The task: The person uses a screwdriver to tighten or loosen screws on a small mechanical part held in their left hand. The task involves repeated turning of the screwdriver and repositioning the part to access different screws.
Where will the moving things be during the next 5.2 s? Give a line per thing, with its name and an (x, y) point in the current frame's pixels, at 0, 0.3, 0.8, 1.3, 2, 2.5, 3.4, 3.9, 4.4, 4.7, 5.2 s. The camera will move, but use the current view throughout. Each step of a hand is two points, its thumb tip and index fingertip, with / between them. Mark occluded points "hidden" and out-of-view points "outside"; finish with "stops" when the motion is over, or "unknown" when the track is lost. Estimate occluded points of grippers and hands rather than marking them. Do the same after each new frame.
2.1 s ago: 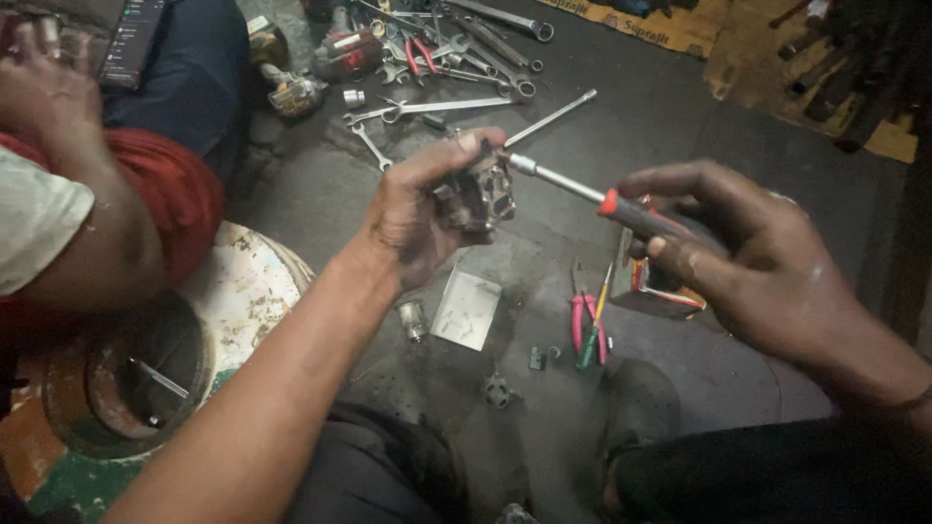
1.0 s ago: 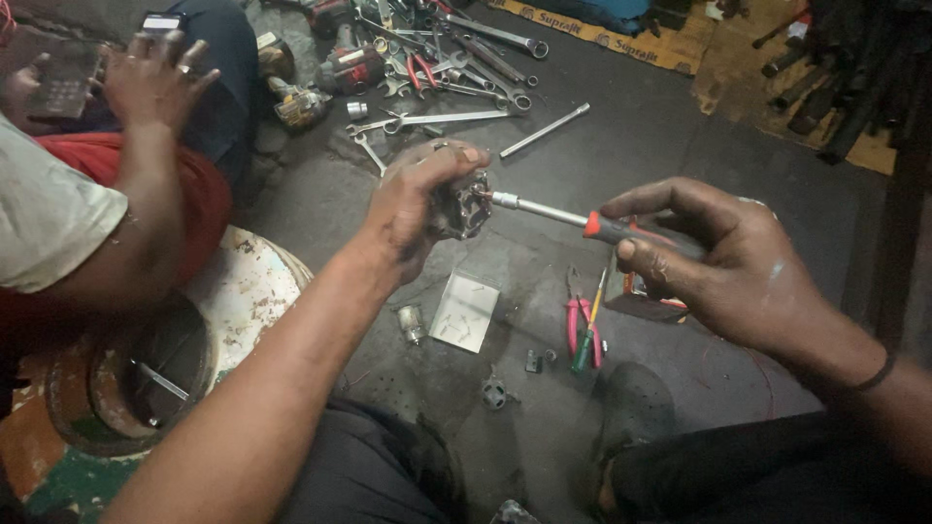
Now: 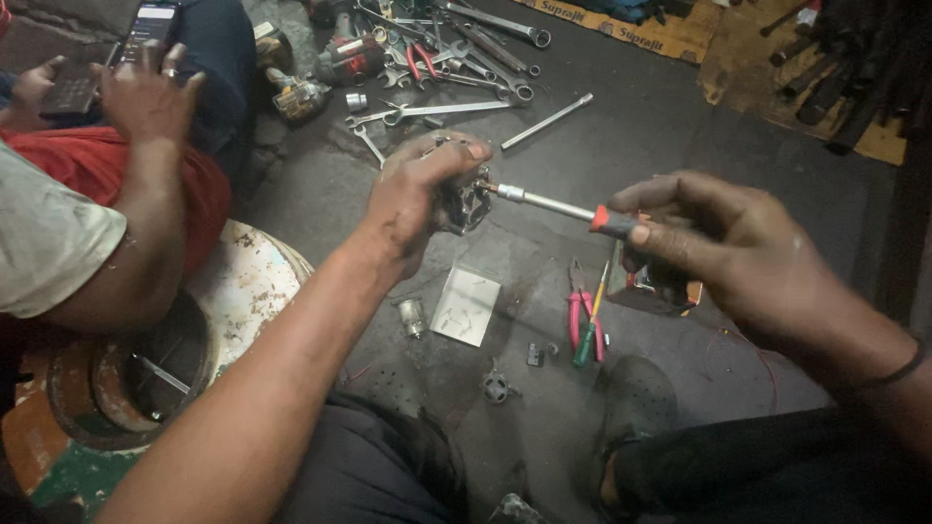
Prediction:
red and black handled screwdriver: (610, 221) (608, 243) (593, 254) (605, 229) (617, 235) (613, 241) (602, 222) (600, 223) (599, 205) (601, 208) (606, 195)
small dark metal mechanical part: (462, 198) (459, 197) (458, 226) (451, 199) (461, 218) (457, 221) (448, 214) (445, 206) stops
left hand: (473, 152)/(481, 154) (481, 172)/(483, 167) (474, 206)/(474, 202) (468, 172)/(467, 171) (472, 184)/(474, 184) (466, 192)/(471, 190) (451, 177)/(457, 181) (451, 168)/(447, 172) (442, 164)/(443, 165) (457, 176)/(448, 161) (462, 182)/(455, 167)
right hand: (642, 237)/(626, 214) (654, 225)/(613, 242) (617, 296)/(597, 248) (649, 209)/(606, 248) (650, 256)/(643, 204) (646, 258)/(630, 240) (644, 255)/(636, 217) (672, 191)/(635, 222) (638, 238)/(627, 212) (648, 226)/(650, 206) (682, 196)/(681, 172)

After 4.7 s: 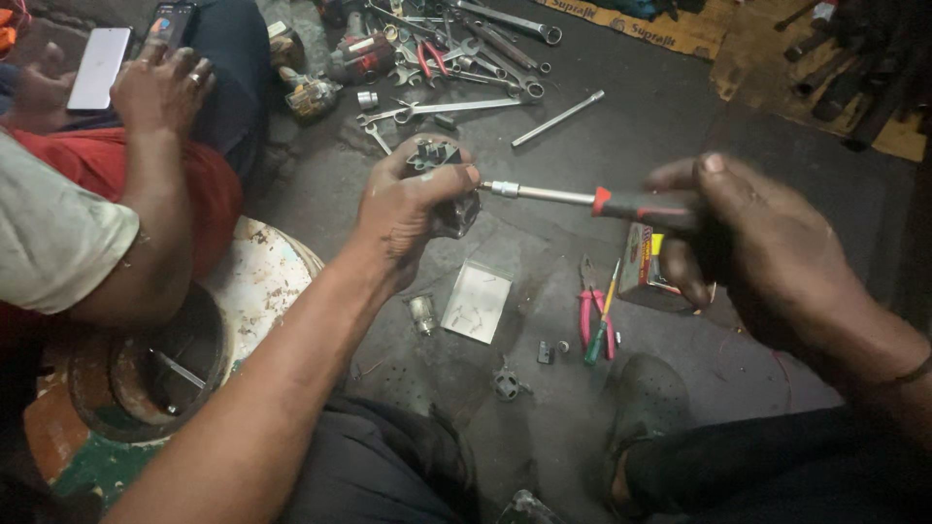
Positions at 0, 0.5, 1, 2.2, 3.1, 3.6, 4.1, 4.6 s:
red and black handled screwdriver: (615, 204) (620, 191) (621, 193) (634, 193) (650, 185) (646, 182) (635, 193) (655, 163)
small dark metal mechanical part: (449, 195) (454, 199) (454, 199) (467, 191) (477, 192) stops
left hand: (471, 173)/(461, 158) (475, 178)/(468, 163) (472, 182)/(466, 165) (488, 175)/(480, 160) (497, 174)/(492, 159) (492, 174)/(486, 158) (488, 170)/(482, 154) (472, 136)/(480, 150)
right hand: (662, 222)/(664, 202) (697, 192)/(696, 168) (700, 190)/(695, 168) (730, 164)/(693, 174) (708, 202)/(750, 128) (711, 211)/(734, 140) (691, 220)/(689, 172) (690, 254)/(652, 190)

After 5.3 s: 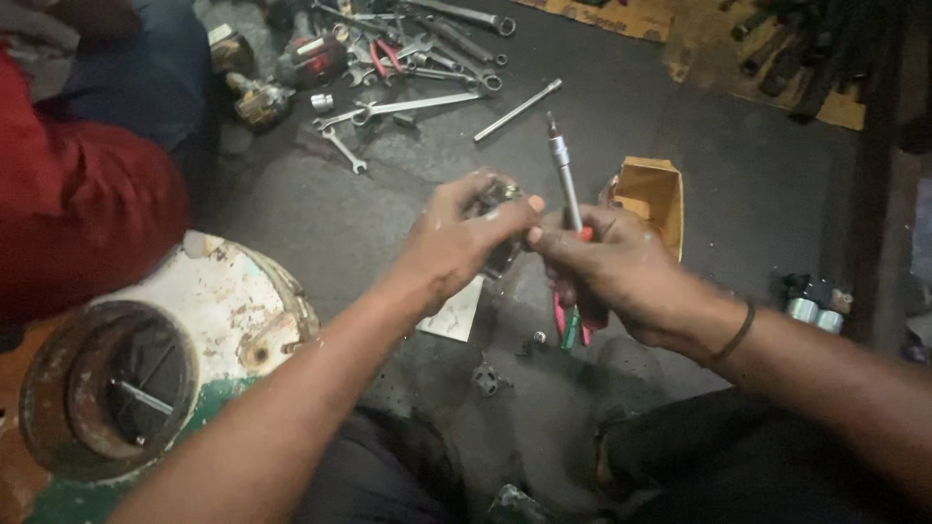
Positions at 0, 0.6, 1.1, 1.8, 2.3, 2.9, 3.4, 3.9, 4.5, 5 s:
red and black handled screwdriver: (577, 223) (541, 259) (496, 276) (617, 201) (602, 221) (602, 220) (612, 235) (609, 246) (600, 242) (619, 205)
small dark metal mechanical part: (499, 233) (462, 184) (454, 145) (464, 183) (459, 190) (461, 193) (462, 198) (457, 200) (464, 215) (458, 205)
left hand: (534, 206)/(525, 216) (464, 128)/(462, 145) (487, 118)/(477, 142) (457, 135)/(474, 140) (451, 151)/(474, 149) (456, 158)/(474, 155) (475, 176)/(483, 170) (460, 183)/(483, 173) (475, 190)/(482, 189) (457, 171)/(476, 168)
right hand: (537, 234)/(544, 252) (512, 274)/(527, 280) (462, 265)/(485, 267) (637, 225)/(608, 186) (615, 241)/(586, 207) (615, 240)/(588, 205) (628, 222)/(599, 245) (623, 221)/(568, 260) (607, 255)/(585, 231) (667, 207)/(605, 189)

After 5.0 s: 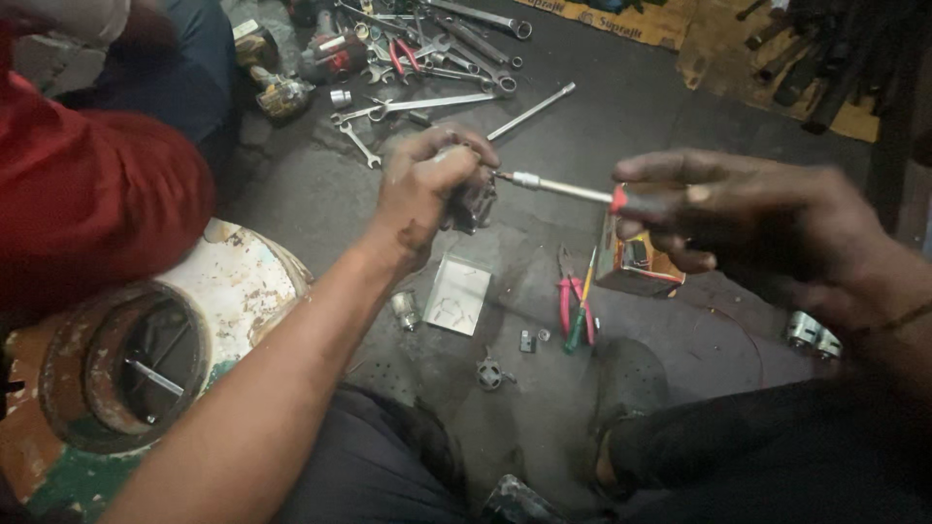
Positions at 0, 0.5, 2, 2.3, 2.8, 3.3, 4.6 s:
red and black handled screwdriver: (628, 201) (612, 211) (600, 205) (616, 189) (607, 203) (608, 204) (600, 203)
small dark metal mechanical part: (470, 196) (458, 192) (447, 187) (455, 192) (449, 195) stops
left hand: (470, 163)/(489, 161) (456, 161)/(477, 160) (438, 161)/(464, 150) (452, 158)/(475, 150) (453, 162)/(472, 157) (454, 160)/(474, 163) (437, 156)/(460, 151)
right hand: (674, 203)/(614, 186) (636, 237)/(618, 215) (642, 199)/(598, 226) (633, 219)/(614, 174) (662, 188)/(601, 228) (627, 252)/(614, 189) (636, 225)/(604, 189)

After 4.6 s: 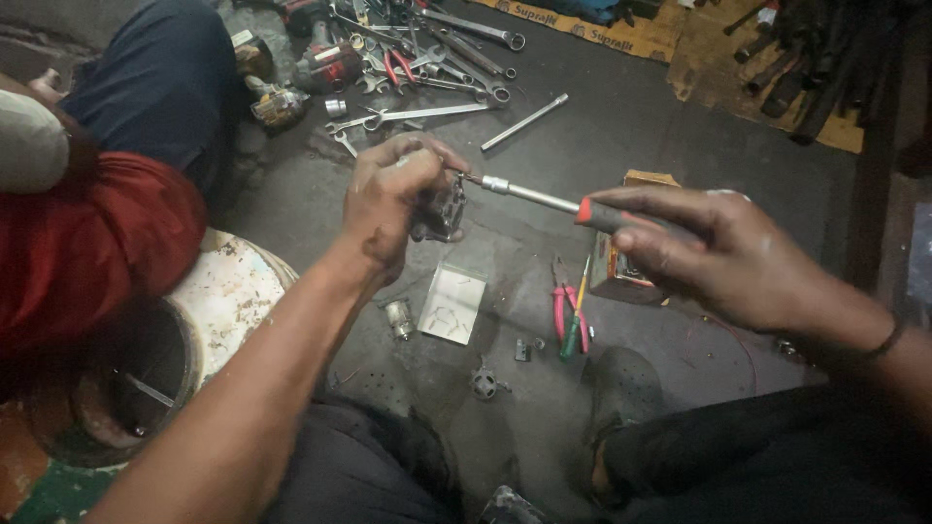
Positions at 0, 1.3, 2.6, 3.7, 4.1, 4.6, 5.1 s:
red and black handled screwdriver: (594, 214) (601, 190) (600, 195) (610, 179) (610, 192) (617, 175) (615, 174)
right hand: (630, 236)/(598, 200) (651, 205)/(646, 144) (674, 169)/(647, 201) (666, 203)/(666, 192) (690, 177)/(663, 190) (689, 181)/(689, 147) (686, 192)/(678, 162)

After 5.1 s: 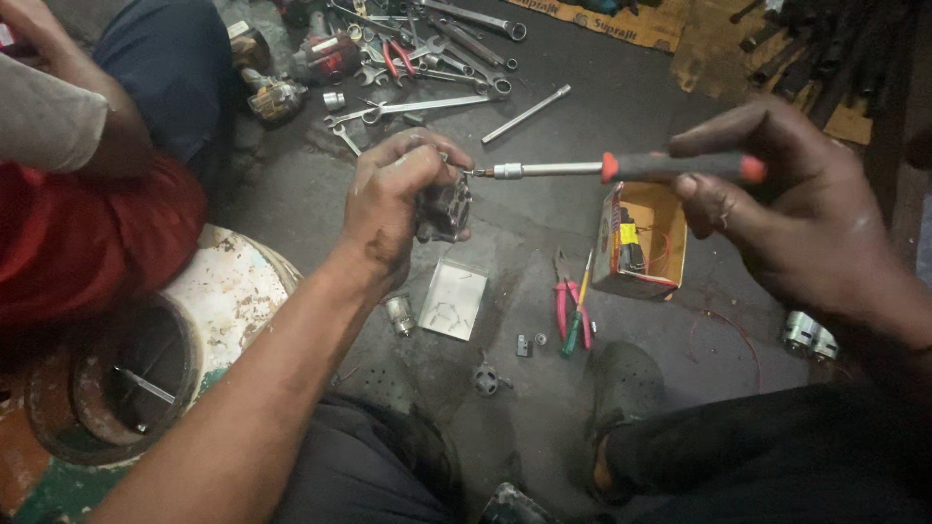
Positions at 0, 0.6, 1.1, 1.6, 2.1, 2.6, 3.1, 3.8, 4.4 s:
red and black handled screwdriver: (619, 167) (618, 163) (620, 169) (619, 177) (621, 182) (624, 187) (617, 196) (634, 220) (591, 227)
small dark metal mechanical part: (443, 205) (446, 202) (445, 202) (446, 203) (449, 204) (451, 206) (447, 205) (475, 221) (506, 234)
small silver screw: (469, 172) (472, 171) (472, 171) (472, 172) (475, 173) (480, 177) (475, 175) (508, 198) (544, 229)
left hand: (437, 170)/(459, 163) (440, 170)/(464, 161) (438, 167)/(464, 161) (441, 167)/(464, 163) (441, 173)/(468, 163) (449, 175)/(473, 167) (444, 171)/(468, 165) (482, 196)/(498, 186) (530, 223)/(535, 219)
right hand: (692, 186)/(684, 155) (690, 187)/(689, 140) (694, 178)/(700, 125) (697, 169)/(684, 150) (693, 160)/(678, 146) (681, 185)/(685, 143) (665, 229)/(651, 155) (592, 244)/(597, 254) (553, 239)/(554, 246)

